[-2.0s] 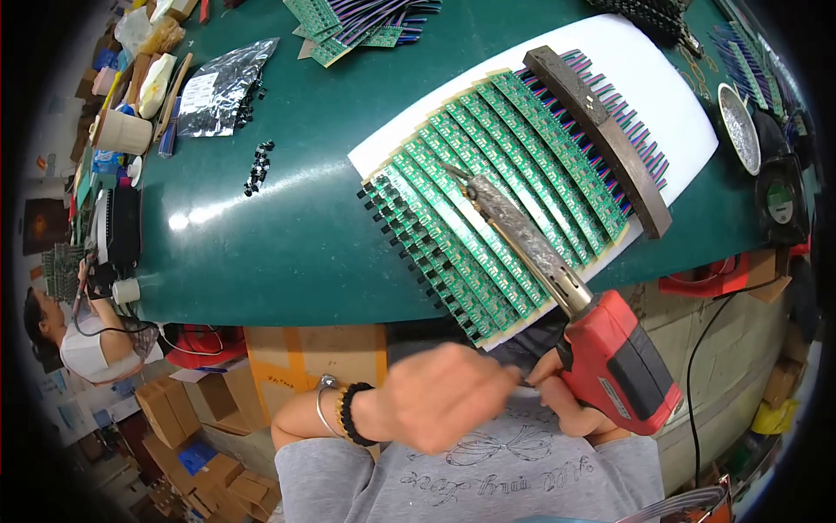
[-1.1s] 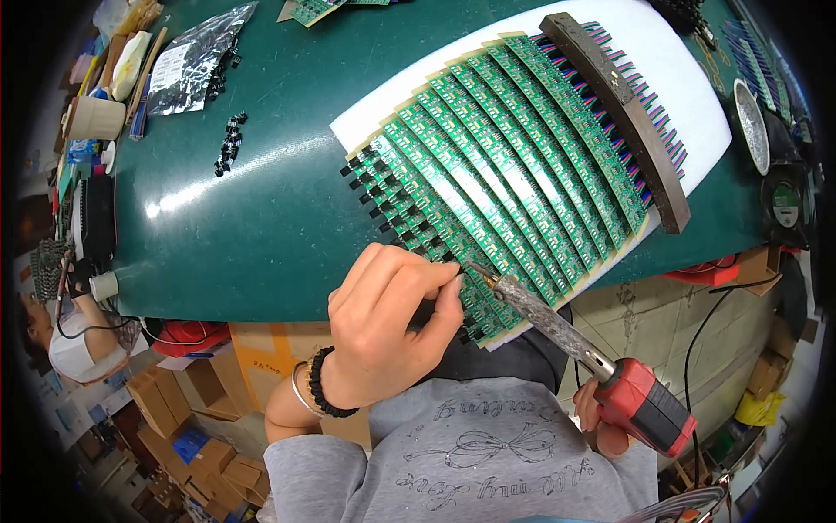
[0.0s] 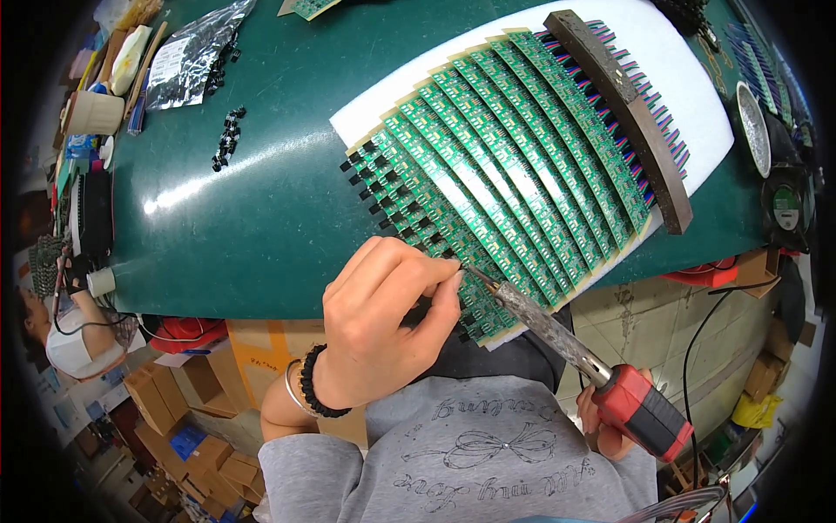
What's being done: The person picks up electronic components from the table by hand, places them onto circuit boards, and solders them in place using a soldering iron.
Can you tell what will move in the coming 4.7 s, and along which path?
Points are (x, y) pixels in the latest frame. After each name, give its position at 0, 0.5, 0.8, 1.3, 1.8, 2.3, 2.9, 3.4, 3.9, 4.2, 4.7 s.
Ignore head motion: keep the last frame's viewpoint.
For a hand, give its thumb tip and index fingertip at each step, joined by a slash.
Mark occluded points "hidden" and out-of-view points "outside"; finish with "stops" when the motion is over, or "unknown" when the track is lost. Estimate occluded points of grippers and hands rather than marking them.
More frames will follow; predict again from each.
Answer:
red soldering gun: (618, 387) (632, 382) (636, 366) (651, 331) (654, 323) (639, 326) (611, 322) (618, 389) (614, 393) (613, 381) (637, 387)
small black electronic component: hidden hidden hidden hidden hidden (552, 384) (507, 330) (464, 280) stops
left hand: (443, 277)/(445, 270) (443, 278)/(445, 272) (440, 275)/(442, 269) (236, 146)/(227, 136) (309, 185)/(311, 182) (524, 383)/(543, 370) (463, 354)/(481, 345) (444, 289)/(449, 281) stops
right hand: (582, 449)/(599, 398) (600, 453)/(598, 420) (603, 441)/(592, 410) (649, 412)/(622, 326) (615, 407)/(616, 320) (553, 373)/(586, 336) (560, 390)/(554, 352) (609, 473)/(594, 418) (579, 466)/(593, 406) (585, 463)/(592, 400) (600, 463)/(598, 427)

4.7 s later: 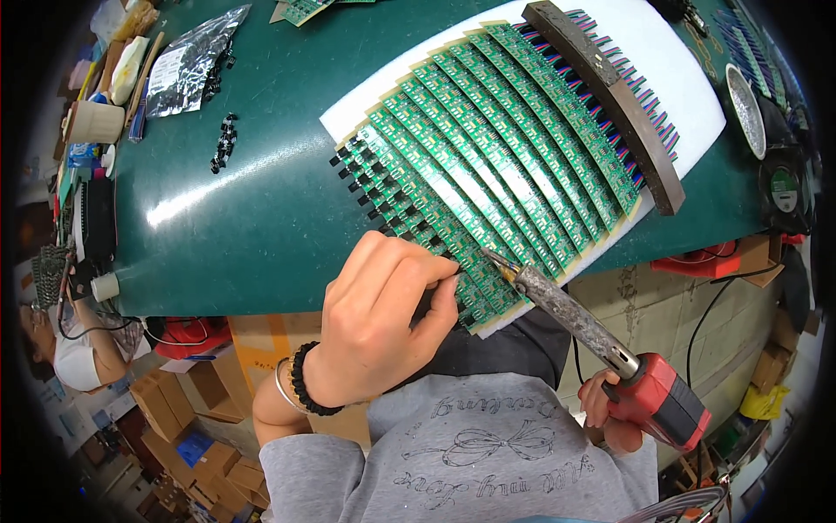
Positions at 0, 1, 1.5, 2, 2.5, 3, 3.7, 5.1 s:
red soldering gun: (639, 377) (651, 321) (645, 309) (629, 282) (617, 304) (654, 361) (619, 383) (642, 382)
small black electronic component: hidden hidden (245, 151) (551, 384) (509, 330) (469, 281) stops
left hand: (440, 282)/(444, 271) (238, 151)/(230, 136) (241, 156)/(236, 150) (520, 388)/(539, 381) (503, 399)/(528, 371) (450, 288)/(457, 281) stops
right hand: (603, 456)/(600, 418) (653, 406)/(620, 308) (648, 393)/(614, 309) (551, 383)/(573, 312) (546, 374)/(566, 336) (583, 419)/(579, 402) (591, 464)/(601, 396) (601, 449)/(606, 417)

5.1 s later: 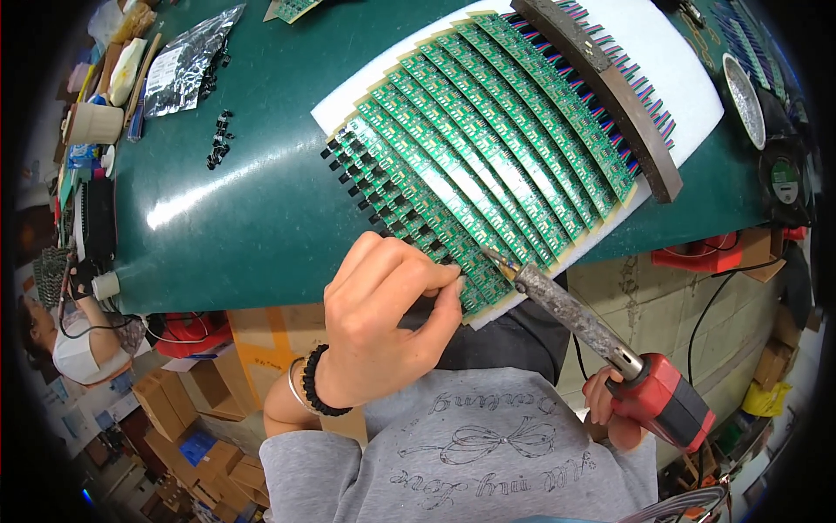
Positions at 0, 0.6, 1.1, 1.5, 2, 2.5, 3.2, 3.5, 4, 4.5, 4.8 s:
red soldering gun: (641, 377) (681, 314) (666, 304) (659, 304) (610, 290) (602, 290) (639, 387) (619, 382) (626, 391) (636, 395) (656, 376)
small black electronic component: hidden hidden hidden (220, 141) hidden hidden (470, 286) stops
left hand: (444, 284)/(447, 277) (350, 236)/(338, 227) (228, 136)/(226, 128) (228, 139)/(225, 136) (512, 399)/(544, 363) (491, 391)/(519, 364) (453, 292)/(457, 288) (450, 294)/(456, 287) stops
right hand: (600, 445)/(605, 413) (665, 399)/(640, 310) (656, 383)/(635, 301) (652, 386)/(630, 305) (545, 374)/(554, 312) (542, 369)/(540, 349) (606, 458)/(600, 425) (600, 459)/(594, 409) (605, 468)/(593, 417) (611, 463)/(599, 393) (617, 447)/(606, 412)

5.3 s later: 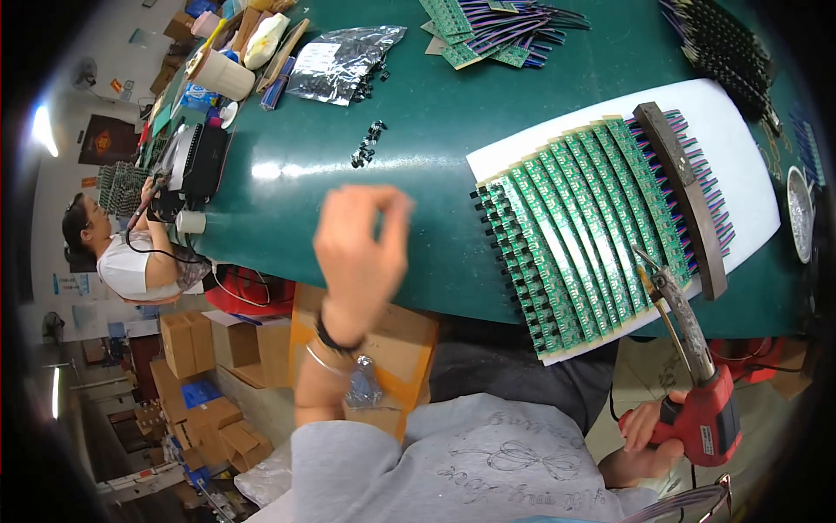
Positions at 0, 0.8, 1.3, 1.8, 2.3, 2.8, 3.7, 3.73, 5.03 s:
red soldering gun: (707, 390) (682, 353) (665, 329) (672, 428) (630, 460) (633, 466) (693, 414) (694, 408) (661, 319)
small black electronic component: hidden hidden (582, 412) (556, 342) (552, 342) (552, 341) hidden hidden hidden
left hand: (399, 203)/(395, 202) (519, 332)/(530, 340) (550, 404)/(576, 401) (533, 346)/(548, 337) (533, 344)/(546, 335) (534, 343)/(545, 335) (475, 271)/(472, 260) (443, 242)/(438, 231) (559, 387)/(585, 359)
right hand: (678, 456)/(680, 385) (608, 406)/(640, 348) (588, 401)/(619, 353) (607, 462)/(611, 448) (583, 518)/(601, 468) outside/(606, 471) (666, 470)/(667, 403) (668, 465)/(668, 397) (596, 384)/(618, 335)

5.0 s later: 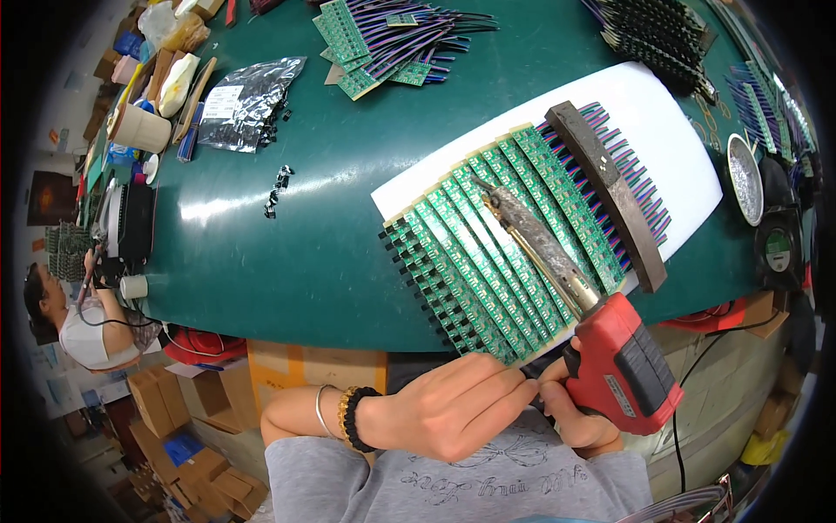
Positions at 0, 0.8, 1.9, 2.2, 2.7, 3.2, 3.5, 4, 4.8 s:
red soldering gun: (601, 320) (605, 353) (615, 351) (634, 331) (623, 331) (610, 315) (621, 320) (620, 336) (586, 346)
small black electronic component: hidden (417, 216) (414, 217) (401, 222) (401, 222) (401, 222) (401, 222) (401, 222) hidden
small black electronic component: hidden hidden hidden hidden hidden hidden (543, 379) (500, 323) (430, 236)
left hand: (504, 405)/(522, 379) (411, 238)/(410, 219) (410, 239)/(408, 221) (360, 215)/(351, 200) (294, 175)/(292, 165) (510, 385)/(538, 364) (512, 385)/(536, 368) (430, 287)/(435, 274) (415, 246)/(415, 234)
right hand: (545, 388)/(557, 345) (581, 434)/(581, 402) (621, 438)/(577, 394) (631, 410)/(605, 330) (619, 413)/(597, 332) (536, 391)/(562, 325) (544, 389)/(569, 336) (559, 400)/(570, 344) (594, 420)/(570, 406)

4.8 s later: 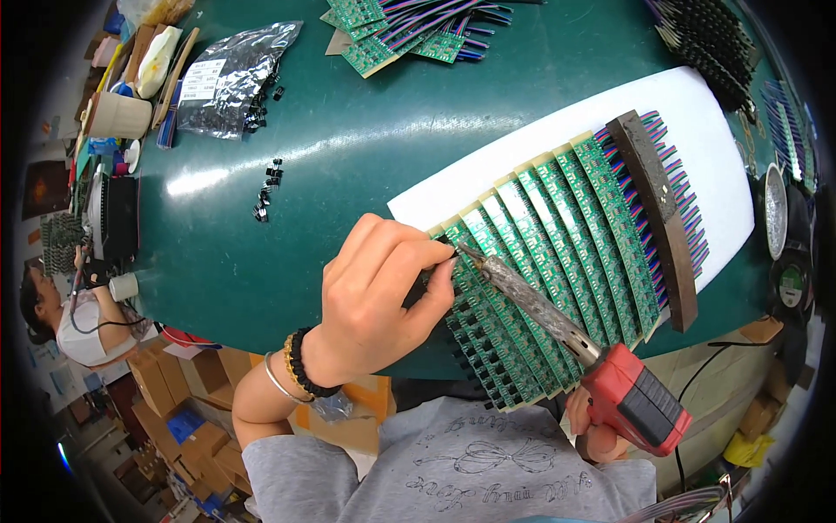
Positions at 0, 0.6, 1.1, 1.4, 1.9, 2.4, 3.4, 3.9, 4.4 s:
red soldering gun: (605, 367) (615, 370) (608, 373) (621, 369) (643, 353) (637, 354) (651, 331) (619, 331) (652, 370)
small black electronic component: hidden hidden hidden hidden hidden (308, 184) (571, 444) (561, 443) (478, 293)
left hand: (436, 262)/(438, 254) (435, 261)/(439, 255) (437, 260)/(439, 255) (435, 258)/(437, 254) (327, 219)/(312, 211) (301, 194)/(295, 188) (546, 429)/(566, 433) (518, 451)/(548, 434) (459, 305)/(465, 298)
right hand: (606, 448)/(580, 422) (611, 455)/(585, 429) (597, 451)/(586, 424) (618, 450)/(585, 425) (632, 435)/(619, 354) (623, 436)/(611, 356) (564, 426)/(606, 354) (554, 439)/(580, 361) (594, 447)/(594, 374)

